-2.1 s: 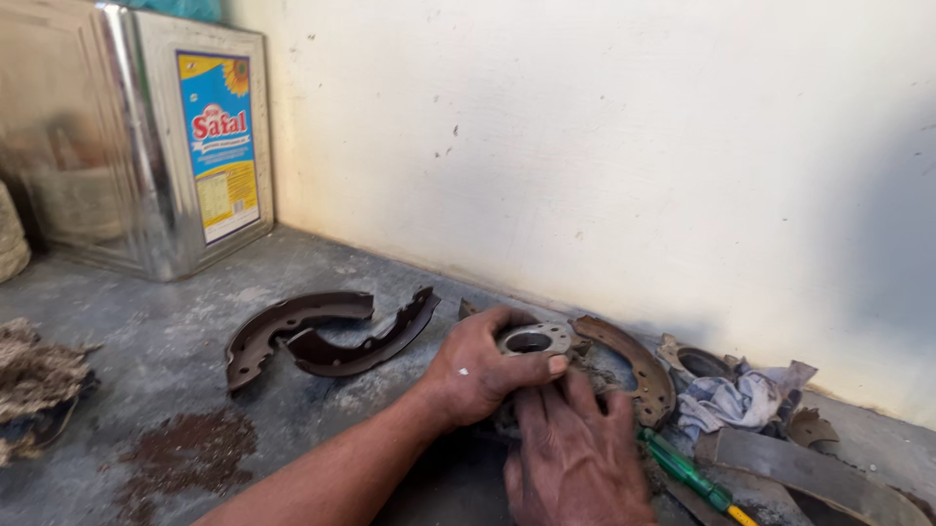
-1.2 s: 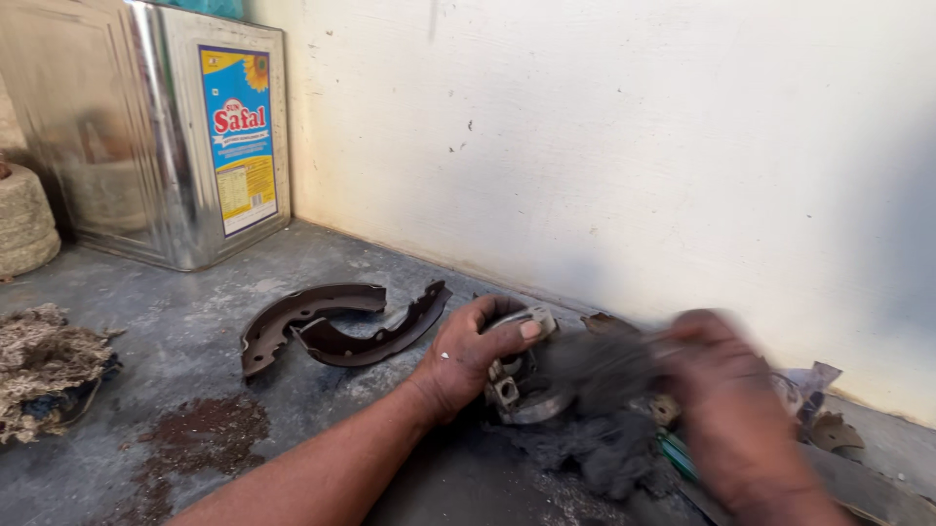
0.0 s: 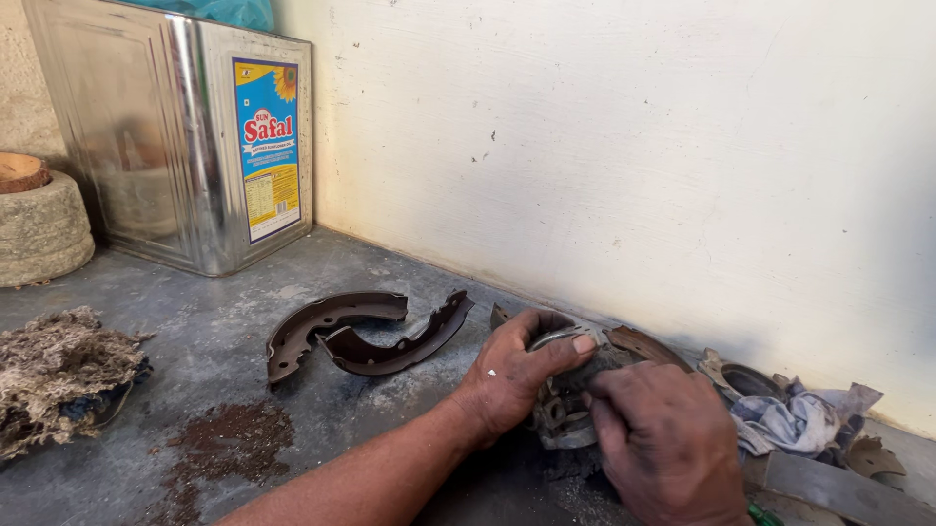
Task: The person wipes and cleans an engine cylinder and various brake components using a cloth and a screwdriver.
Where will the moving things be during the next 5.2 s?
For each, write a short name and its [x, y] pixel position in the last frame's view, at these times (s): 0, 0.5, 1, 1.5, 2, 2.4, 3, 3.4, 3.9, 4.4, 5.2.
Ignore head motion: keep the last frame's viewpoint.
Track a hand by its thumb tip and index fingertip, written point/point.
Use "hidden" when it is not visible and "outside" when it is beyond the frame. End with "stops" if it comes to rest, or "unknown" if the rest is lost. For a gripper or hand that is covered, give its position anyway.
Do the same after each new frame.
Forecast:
silver metal cylinder housing: [566, 387] [555, 391] [568, 386] [575, 392] [577, 393] [582, 393] [583, 399] [580, 396] [544, 356] [541, 359] [570, 345]
dark grey cotton waste rag: [582, 424] [570, 408] [592, 423] [606, 421] [644, 439] [680, 457] [701, 428] [697, 434] [661, 428] [575, 422] [576, 445]
left hand: [586, 339]/[573, 333] [573, 325]/[564, 334] [601, 349]/[563, 348] [601, 348]/[574, 340] [606, 362]/[575, 345] [604, 360]/[574, 345] [596, 373]/[576, 334] [588, 368]/[572, 338] [495, 290]/[536, 318] [504, 294]/[534, 325] [539, 294]/[563, 320]
right hand: [593, 398]/[598, 378] [587, 434]/[577, 384] [557, 498]/[588, 401] [556, 475]/[578, 382] [574, 484]/[585, 423] [689, 409]/[672, 381] [721, 393]/[710, 356] [703, 392]/[708, 390] [680, 364]/[691, 356] [586, 463]/[574, 413] [601, 414]/[595, 408]

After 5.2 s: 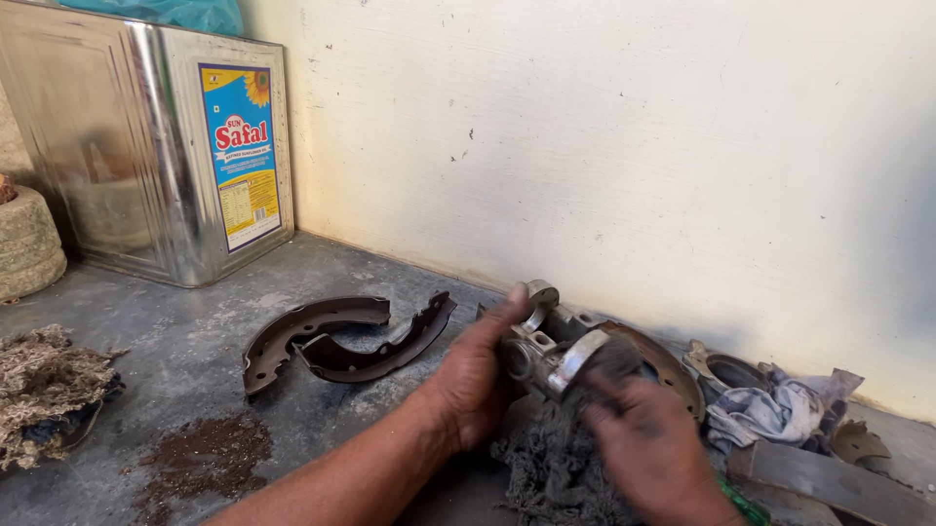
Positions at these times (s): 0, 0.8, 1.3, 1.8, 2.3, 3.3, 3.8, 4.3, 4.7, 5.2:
silver metal cylinder housing: [556, 345] [557, 355] [546, 370] [537, 362] [561, 366] [564, 358] [561, 351] [560, 345] [557, 344] [553, 350]
dark grey cotton waste rag: [567, 446] [625, 412] [588, 438] [572, 459] [612, 458] [580, 469] [597, 452] [550, 483] [604, 429] [613, 450]
left hand: [521, 295]/[549, 319] [562, 331]/[546, 323] [554, 316]/[497, 327] [575, 318]/[479, 339] [560, 323]/[495, 332] [522, 316]/[513, 353] [525, 313]/[518, 344] [515, 316]/[555, 340] [510, 314]/[549, 342] [493, 298]/[574, 344]
right hand: [591, 413]/[585, 407] [675, 363]/[651, 328] [569, 401]/[587, 347] [568, 406]/[575, 371] [637, 363]/[656, 359] [590, 378]/[596, 340] [630, 374]/[646, 349] [555, 431]/[549, 388] [640, 369]/[651, 347] [641, 384]/[638, 343]

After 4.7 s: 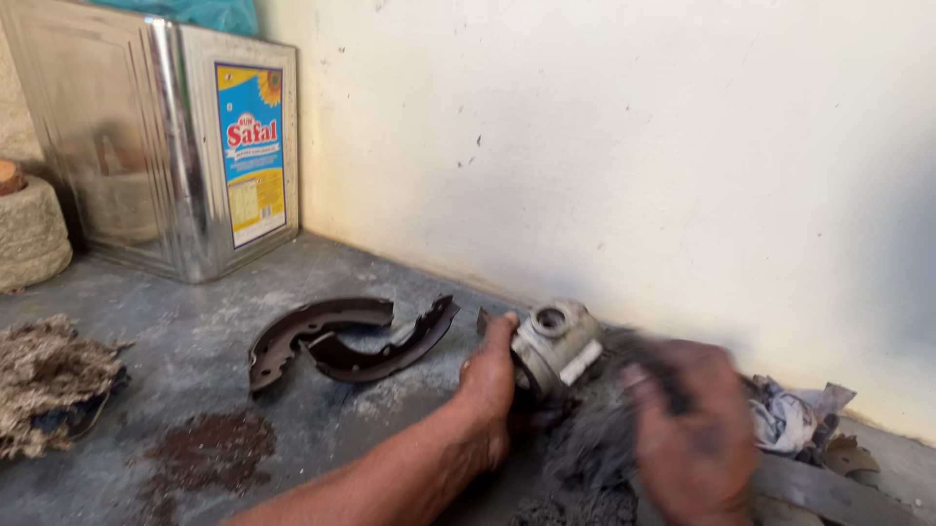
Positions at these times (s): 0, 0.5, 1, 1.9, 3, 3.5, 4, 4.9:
silver metal cylinder housing: [554, 348] [550, 353] [572, 370] [554, 384] [541, 349] [536, 347] [554, 366] [565, 399]
dark grey cotton waste rag: [600, 431] [607, 453] [589, 468] [574, 481] [584, 456] [658, 497] hidden hidden
white and blue patterned cloth: [790, 416] [790, 416] [790, 416] [790, 416] [790, 416] [790, 416] [790, 416] [577, 414]
left hand: [509, 317]/[547, 346] [493, 301]/[570, 348] [567, 337]/[549, 352] [555, 331]/[548, 361] [500, 298]/[513, 326] [494, 295]/[519, 324] [521, 312]/[525, 343] [586, 353]/[553, 392]
right hand: [635, 373]/[646, 353] [636, 388]/[633, 349] [636, 368]/[617, 357] [588, 406]/[580, 372] [613, 378]/[598, 351] [690, 460]/[673, 418] [805, 429]/[828, 413] [601, 371]/[621, 334]

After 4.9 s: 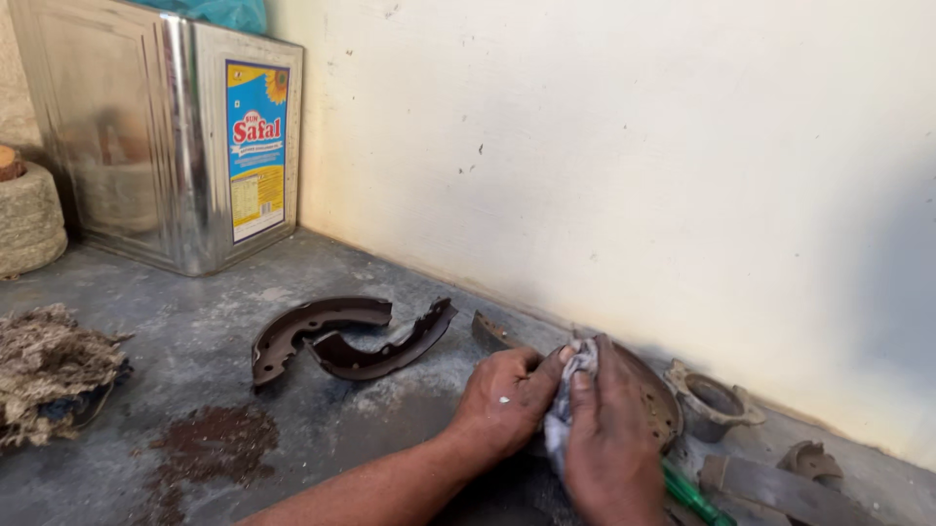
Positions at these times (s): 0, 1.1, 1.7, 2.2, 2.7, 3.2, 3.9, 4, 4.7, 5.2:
silver metal cylinder housing: [550, 394] [570, 398] [561, 410] [570, 414] [567, 409] [567, 415] [568, 437] stops
white and blue patterned cloth: [567, 402] [582, 454] [609, 466] [620, 460] [618, 442] [651, 402] [643, 379] [643, 380] [623, 401] [568, 394]
left hand: [571, 352]/[538, 388] [582, 369]/[540, 394] [569, 355]/[544, 347] [601, 460]/[576, 384] [599, 410]/[574, 377] [607, 407]/[565, 379] [530, 296]/[528, 311] [503, 265]/[512, 296] [475, 236]/[498, 258] [518, 307]/[475, 237]
right hand: [584, 369]/[604, 334] [604, 403]/[607, 375] [599, 405]/[594, 357] [610, 374]/[597, 368] [611, 378]/[599, 349] [634, 369]/[679, 339] [669, 318]/[670, 305] [669, 323]/[669, 321] [631, 334]/[620, 343] [674, 311]/[633, 322]

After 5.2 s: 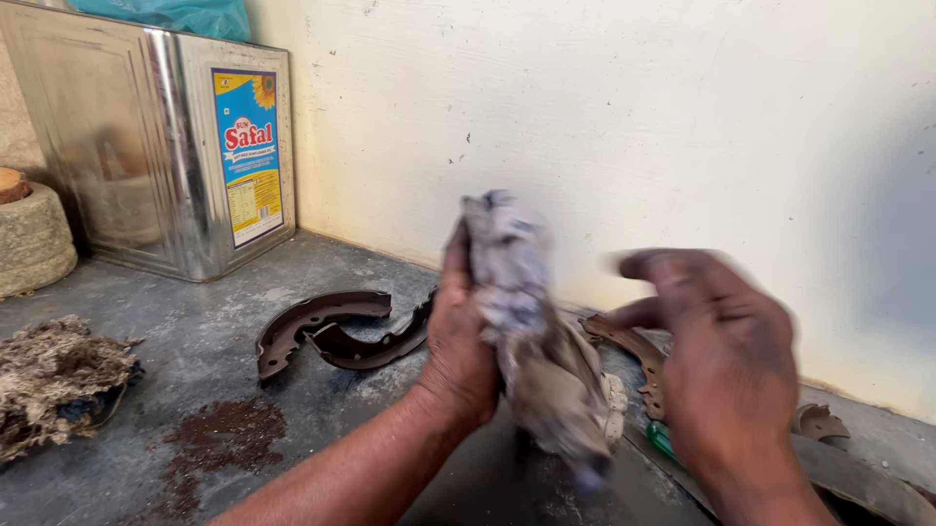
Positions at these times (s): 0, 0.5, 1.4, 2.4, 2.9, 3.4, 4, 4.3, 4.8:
silver metal cylinder housing: [603, 405] [600, 392] [597, 377] [622, 370] [598, 365] [584, 357] [619, 370] [565, 353] [563, 357]
white and blue patterned cloth: [529, 329] [581, 394] [473, 330] [584, 402] [561, 389] [546, 385] [587, 386] [529, 384] [569, 382]
left hand: [511, 279]/[468, 215] [552, 335]/[547, 338] [460, 250]/[475, 280] [577, 363]/[573, 303] [547, 321]/[525, 277] [516, 301]/[512, 296] [584, 349]/[589, 305] [513, 302]/[508, 305] [552, 310]/[548, 288]
right hand: [665, 273]/[627, 288] [621, 361]/[611, 372] [656, 351]/[630, 335] [650, 332]/[630, 321] [618, 327]/[612, 311] [603, 331]/[604, 317] [665, 332]/[623, 326] [578, 337]/[558, 328] [630, 325]/[588, 329]

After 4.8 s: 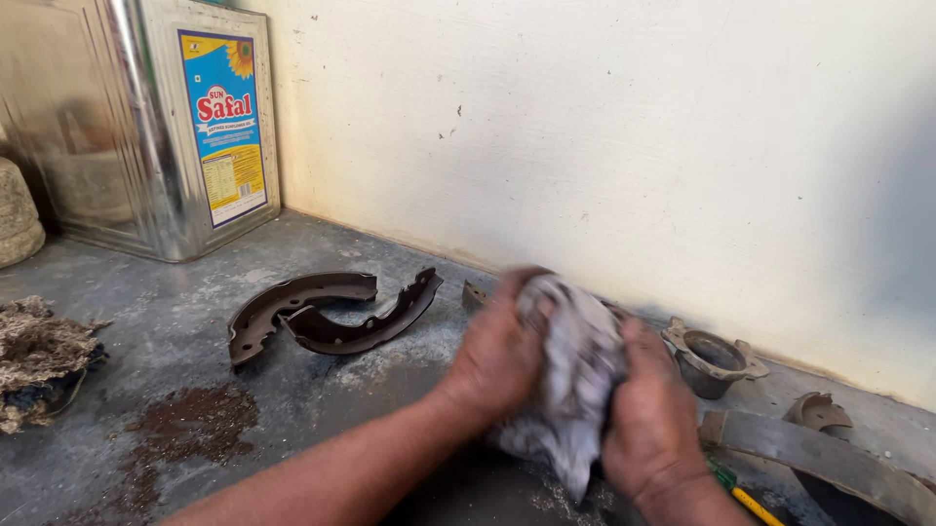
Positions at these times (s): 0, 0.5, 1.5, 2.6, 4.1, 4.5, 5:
silver metal cylinder housing: [558, 350] [555, 353] [537, 357] [576, 350] [544, 345] [573, 348] [581, 343]
white and blue patterned cloth: [565, 377] [451, 329] [475, 339] [558, 348] [502, 375] [535, 367] [525, 390]
left hand: [547, 301]/[544, 278] [377, 255]/[404, 249] [455, 273]/[469, 269] [552, 371]/[563, 317] [497, 313]/[521, 329] [511, 296]/[532, 334] [536, 296]/[554, 319]
right hand: [630, 317]/[585, 321] [625, 336]/[579, 323] [600, 348]/[570, 328] [589, 353]/[577, 316] [526, 377]/[575, 295] [569, 340]/[586, 310] [584, 341]/[606, 295]

